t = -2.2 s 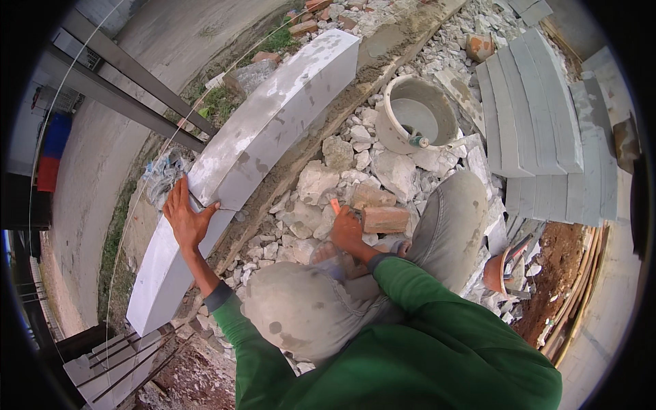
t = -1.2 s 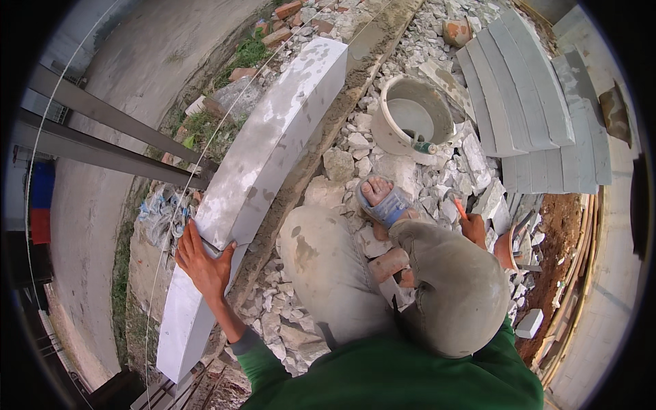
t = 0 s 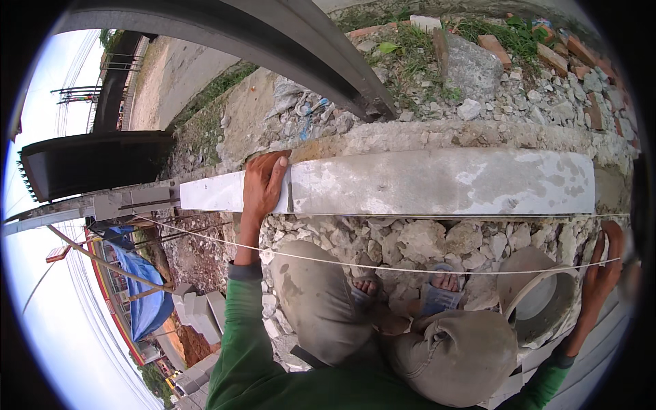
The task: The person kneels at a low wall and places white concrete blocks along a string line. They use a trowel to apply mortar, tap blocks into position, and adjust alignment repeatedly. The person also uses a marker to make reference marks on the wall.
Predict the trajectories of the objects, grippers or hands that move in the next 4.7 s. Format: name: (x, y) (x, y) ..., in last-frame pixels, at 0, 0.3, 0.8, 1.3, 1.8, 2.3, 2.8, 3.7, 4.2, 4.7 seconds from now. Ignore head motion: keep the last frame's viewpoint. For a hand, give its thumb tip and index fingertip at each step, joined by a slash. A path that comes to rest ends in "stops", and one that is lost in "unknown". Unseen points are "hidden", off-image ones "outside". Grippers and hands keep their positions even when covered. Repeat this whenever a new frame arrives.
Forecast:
stained white concrete block: (441, 182) (441, 182) (441, 182) (441, 184) (444, 183) (445, 182) (459, 181) (284, 300) (280, 278) (293, 264)
left hand: (283, 159)/(286, 155) (283, 158)/(287, 154) (314, 200)/(294, 147) (310, 212)/(298, 147) (318, 211)/(309, 153) (313, 211)/(306, 151) (298, 223)/(276, 153) (243, 300)/(219, 267) (238, 301)/(233, 270) (237, 248)/(238, 242)
right hand: (604, 238)/(605, 226) (589, 206)/(591, 189) (588, 230)/(606, 193) (573, 221)/(580, 166) (571, 218)/(579, 166) (575, 224)/(585, 155) unknown

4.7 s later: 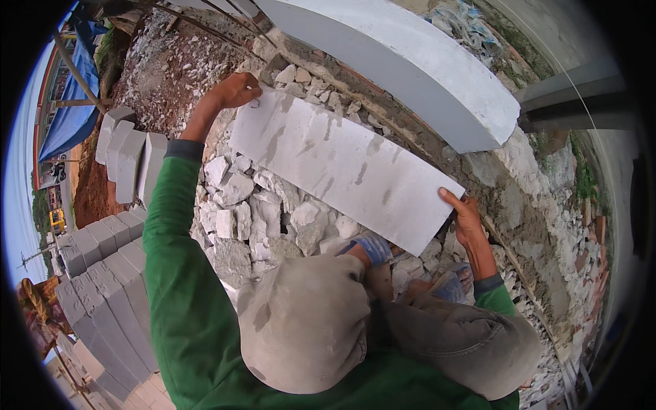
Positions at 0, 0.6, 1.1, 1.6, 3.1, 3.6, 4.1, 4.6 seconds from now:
orange-handled hammer: hidden hidden (391, 326) (385, 320) hidden hidden hidden (408, 339)
stained white concrete block: (343, 169) (410, 202) stops
small white block fragment: hidden hidden hidden hidden (453, 318) (518, 233) (518, 219) (515, 220)
left hand: (254, 96)/(258, 89) (280, 103)/(274, 90) (505, 268)/(516, 233) (492, 265)/(504, 255) (461, 316)/(470, 317) (515, 234)/(521, 228) (518, 216)/(523, 209) (515, 214)/(517, 205)
right hand: (441, 191)/(442, 188) (465, 255)/(455, 247) (399, 338)/(395, 337) (424, 334)/(418, 339) (443, 322)/(444, 319) (410, 327)/(410, 327) (393, 323)/(389, 325) (407, 336)/(400, 338)

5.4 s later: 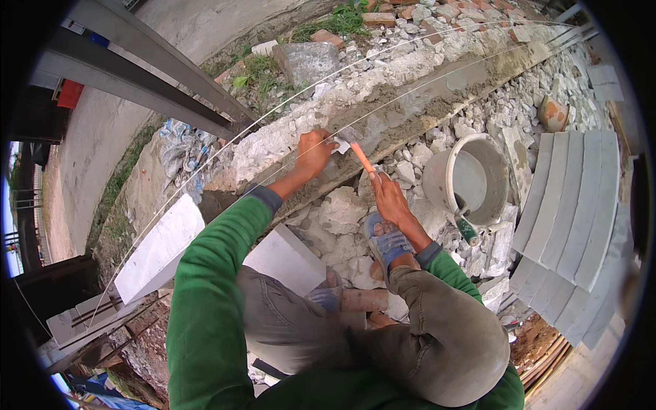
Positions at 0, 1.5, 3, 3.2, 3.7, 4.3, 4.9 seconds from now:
orange-handled hammer: (362, 157) (360, 163) (362, 165) (359, 166) (359, 164) (361, 163) (434, 256)
left hand: (337, 146)/(328, 141) (327, 151)/(325, 150) (328, 152)/(324, 151) (327, 155)/(323, 153) (326, 152)/(321, 151) (326, 148)/(319, 146) (396, 184)/(404, 176)
right hand: (373, 173)/(377, 184) (367, 178)/(374, 188) (371, 178)/(379, 190) (368, 181)/(378, 193) (370, 178)/(377, 190) (373, 176)/(380, 189) (434, 268)/(437, 279)

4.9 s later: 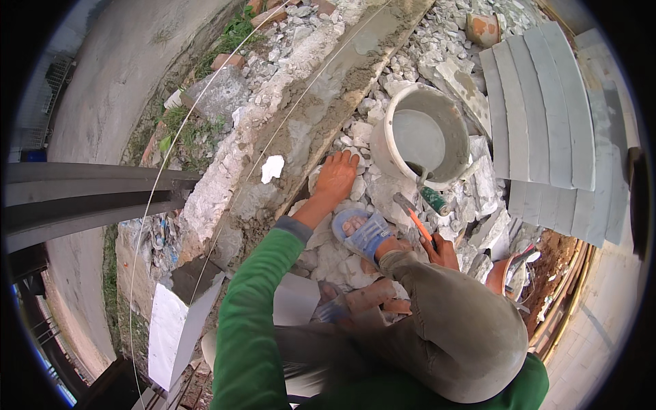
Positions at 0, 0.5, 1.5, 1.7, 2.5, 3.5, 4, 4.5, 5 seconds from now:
orange-handled hammer: (419, 224) (429, 232) (426, 228) (429, 227) (431, 223) (428, 224) (428, 224) (432, 226) (417, 229)
angular white block fragment: hidden hidden (361, 148) (357, 145) (363, 148) (278, 107) (283, 117) (286, 121) (296, 106)
left hand: (348, 174)/(353, 162) (357, 168)/(357, 157) (358, 161)/(358, 141) (358, 156)/(353, 137) (361, 144)/(360, 144) (278, 108)/(268, 102) (281, 117)/(274, 109) (284, 120)/(276, 112) (293, 107)/(286, 101)

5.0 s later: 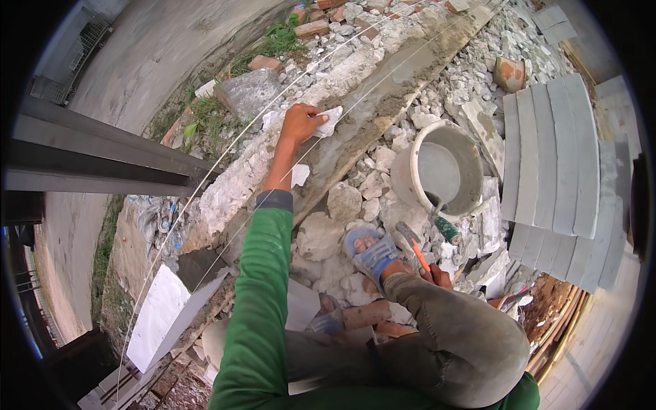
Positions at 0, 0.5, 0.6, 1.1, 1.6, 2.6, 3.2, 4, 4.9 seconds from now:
orange-handled hammer: (421, 257) (402, 235) (401, 230) (375, 200) (336, 158) (330, 153) (334, 155) (323, 159) (333, 151)
angular white block fragment: (328, 121) (331, 126) (319, 126) (312, 141) (310, 143) stops
left hand: (325, 122)/(319, 114) (330, 126)/(325, 117) (317, 126)/(312, 119) (309, 141)/(304, 132) (306, 144)/(299, 137) (303, 146)/(293, 139) (303, 147)/(293, 141) (294, 149)/(290, 143) (300, 145)/(295, 139)
right hand: (423, 271)/(428, 274) (406, 249)/(411, 255) (404, 244)/(411, 250) (380, 216)/(387, 226) (343, 172)/(354, 182) (334, 172)/(344, 184) (336, 173)/(346, 183) (330, 174)/(341, 183) (338, 168)/(349, 178)

